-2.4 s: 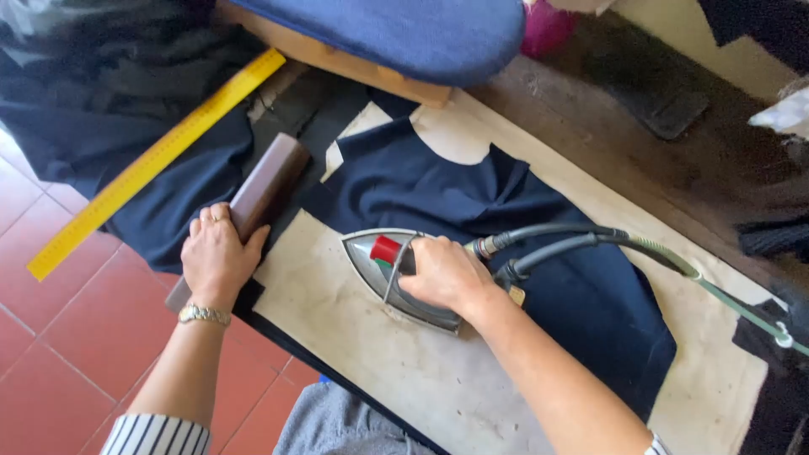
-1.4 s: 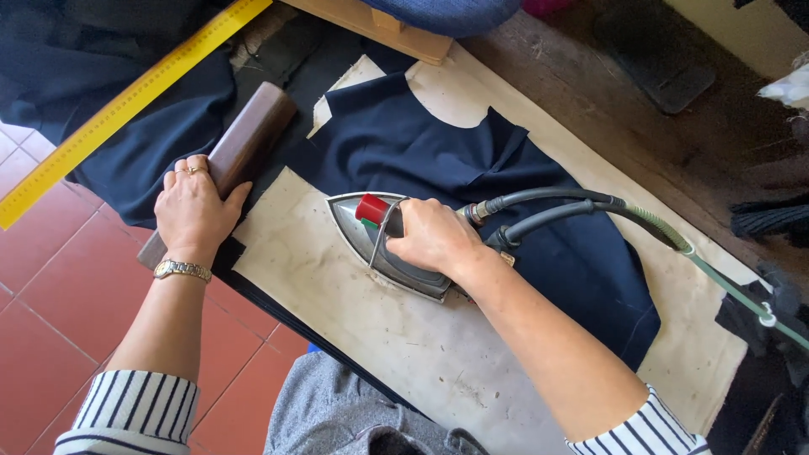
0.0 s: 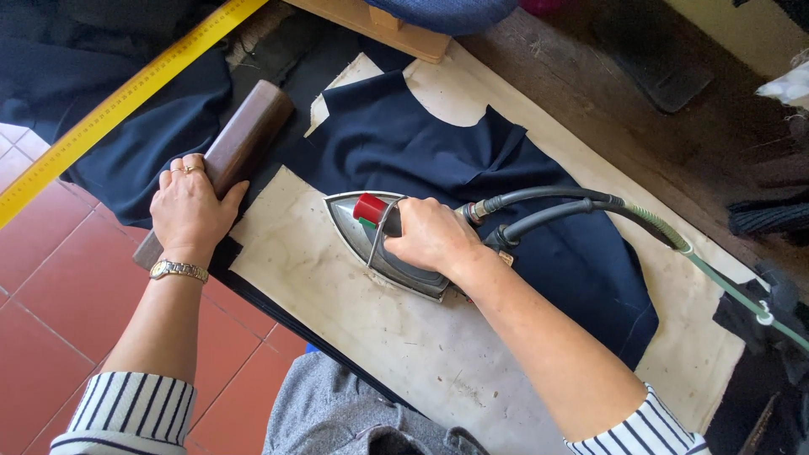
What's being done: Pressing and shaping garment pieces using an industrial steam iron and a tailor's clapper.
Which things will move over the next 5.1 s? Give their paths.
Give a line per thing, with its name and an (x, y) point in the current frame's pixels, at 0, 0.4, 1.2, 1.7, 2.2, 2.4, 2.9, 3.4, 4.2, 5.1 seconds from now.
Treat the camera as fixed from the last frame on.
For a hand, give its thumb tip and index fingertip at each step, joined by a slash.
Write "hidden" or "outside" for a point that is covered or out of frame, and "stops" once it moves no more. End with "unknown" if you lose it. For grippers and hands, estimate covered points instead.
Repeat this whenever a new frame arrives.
steam iron: (389, 243) (389, 242) (388, 242) (397, 247) (487, 298) (520, 315) (527, 313) stops
wooden tailor's clapper: (217, 169) (217, 169) (216, 169) (219, 172) (280, 195) (322, 207) (330, 214) (330, 214) (319, 245) (324, 216)
left hand: (244, 189)/(202, 165) (244, 190)/(201, 165) (243, 190)/(201, 165) (245, 192)/(201, 165) (290, 224)/(288, 175) (326, 234)/(337, 195) (335, 240)/(349, 204) (334, 240)/(350, 204) (326, 271)/(339, 231) (335, 245)/(341, 201)
right hand: (384, 238)/(403, 228) (385, 237)/(402, 227) (385, 236)/(399, 224) (387, 242)/(408, 237) (487, 305)/(497, 306) (517, 328)/(529, 330) (521, 325)/(536, 330) (521, 326)/(534, 331) (520, 329)/(531, 326) (520, 330)/(530, 325)

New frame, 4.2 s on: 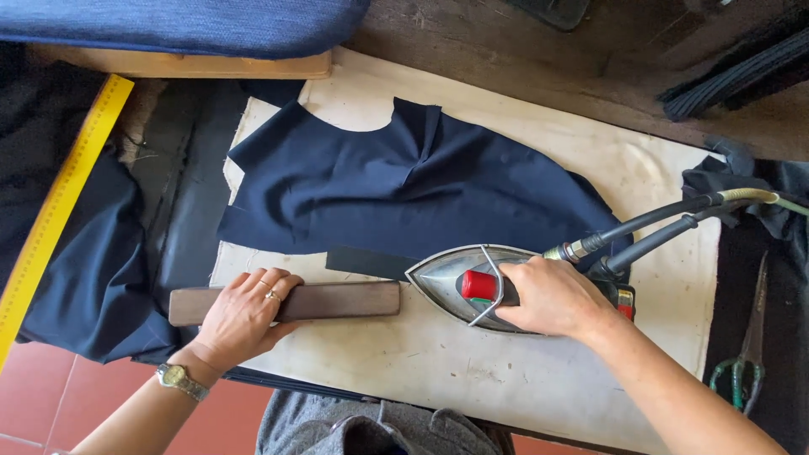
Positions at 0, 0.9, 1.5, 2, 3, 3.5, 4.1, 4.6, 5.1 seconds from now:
steam iron: (502, 288) (501, 289) (543, 303) (603, 312) (563, 298) (565, 297) (566, 299) (567, 300) (635, 319)
wooden tailor's clapper: (286, 302) (278, 272) (282, 275) (371, 274) (341, 277) (344, 308) (349, 268) (345, 302) (410, 278)
left hand: (303, 322)/(299, 280) (301, 295)/(289, 251) (307, 296)/(294, 249) (383, 297)/(389, 255) (358, 300)/(360, 258) (365, 326)/(376, 287) (377, 284)/(376, 250) (375, 324)/(383, 279) (441, 301)/(451, 264)
right hand: (498, 307)/(509, 297) (499, 307)/(509, 295) (552, 319)/(563, 312) (599, 328)/(619, 328) (560, 311)/(582, 312) (561, 310)/(585, 311) (561, 312)/(582, 312) (568, 318)/(592, 312) (630, 336)/(644, 337)

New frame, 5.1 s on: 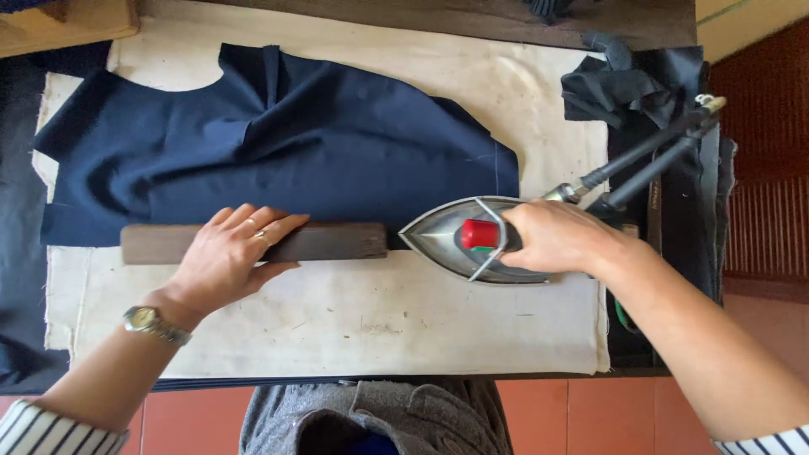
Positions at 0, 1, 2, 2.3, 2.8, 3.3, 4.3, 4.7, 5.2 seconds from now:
steam iron: (502, 239) (516, 241) (520, 240) (513, 239) (463, 236) (403, 234) (480, 233) (450, 232) (305, 239)
wooden tailor's clapper: (254, 243) (269, 269) (263, 242) (262, 241) (172, 275) (163, 278) (161, 280) (142, 283) (91, 289)
left hand: (301, 261)/(303, 218) (315, 292)/(308, 257) (307, 263)/(301, 221) (305, 262)/(301, 218) (215, 286)/(194, 233) (210, 285)/(180, 239) (212, 281)/(180, 238) (195, 283)/(158, 240) (137, 293)/(84, 259)
right hand: (496, 257)/(515, 255) (512, 255)/(534, 253) (513, 253)/(539, 251) (507, 254)/(530, 252) (472, 252)/(486, 243) (400, 257)/(425, 235) (482, 249)/(502, 232) (450, 246)/(467, 235) (301, 249)/(309, 233)

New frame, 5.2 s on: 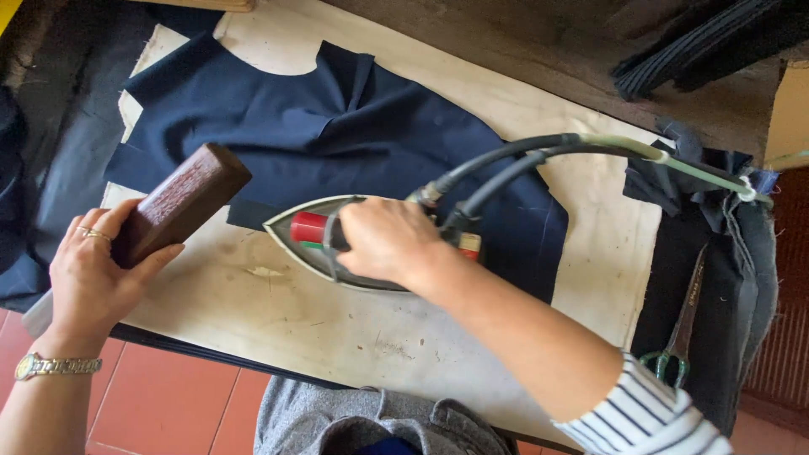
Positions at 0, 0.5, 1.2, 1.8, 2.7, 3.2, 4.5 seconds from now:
steam iron: (351, 241) (442, 269) (639, 252) (597, 73) (594, 79) stops
wooden tailor's clapper: (139, 234) (221, 233) (339, 245) (421, 260) (473, 268) (468, 294) (401, 251)
left hand: (178, 249)/(141, 204) (262, 257)/(253, 199) (372, 268)/(385, 228) (449, 284)/(465, 247) (513, 292)/(518, 253) (475, 315)/(498, 275) (407, 278)/(430, 235)
right hand: (348, 251)/(358, 238) (449, 283)/(464, 273) (640, 235)/(643, 226) (593, 35)/(611, 38) (593, 387)/(604, 424) (578, 380)/(588, 417) (582, 339)/(585, 378)

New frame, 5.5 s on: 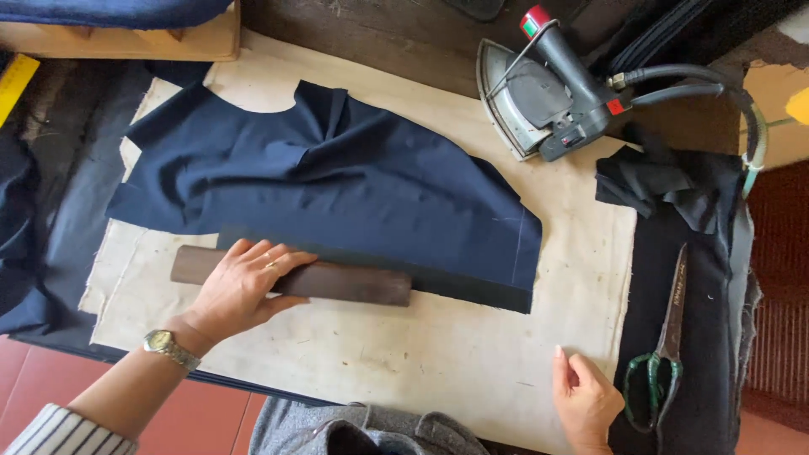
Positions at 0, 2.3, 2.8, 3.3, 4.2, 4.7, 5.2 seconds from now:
navy garment piece: (329, 190) (175, 62) outside outside outside outside outside
navy garment piece: (19, 253) (19, 253) (19, 253) (19, 253) (19, 253) (19, 253) (85, 271)
yellow ruler: (15, 86) (15, 86) (15, 86) (15, 86) (15, 86) (15, 86) outside
left hand: (310, 299)/(311, 258) (136, 234)/(134, 176) outside unknown

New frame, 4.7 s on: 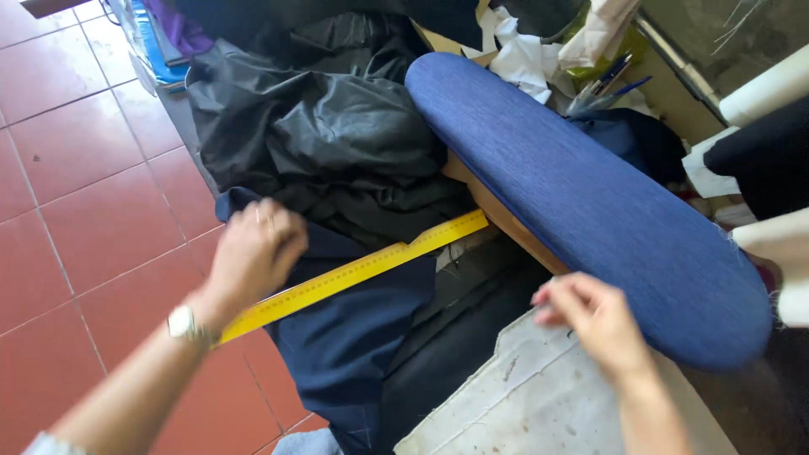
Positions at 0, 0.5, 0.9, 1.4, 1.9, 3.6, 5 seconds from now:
navy garment piece: (341, 316) (341, 317) (420, 324) (449, 333) (372, 320) (522, 384) outside
yellow ruler: (344, 277) (344, 286) (337, 282) (334, 291) (345, 271) stops
blue padded sleeve board: (588, 205) (588, 205) (588, 205) (588, 205) (584, 207) hidden outside
left hand: (299, 235)/(297, 227) (265, 306)/(273, 293) (329, 298)/(324, 281) (389, 356)/(396, 270) (343, 287)/(324, 257) outside outside
right hand: (550, 287)/(539, 298) (411, 316)/(409, 318) (538, 363)/(524, 342) (489, 389)/(475, 367) (670, 303)/(605, 269) unknown

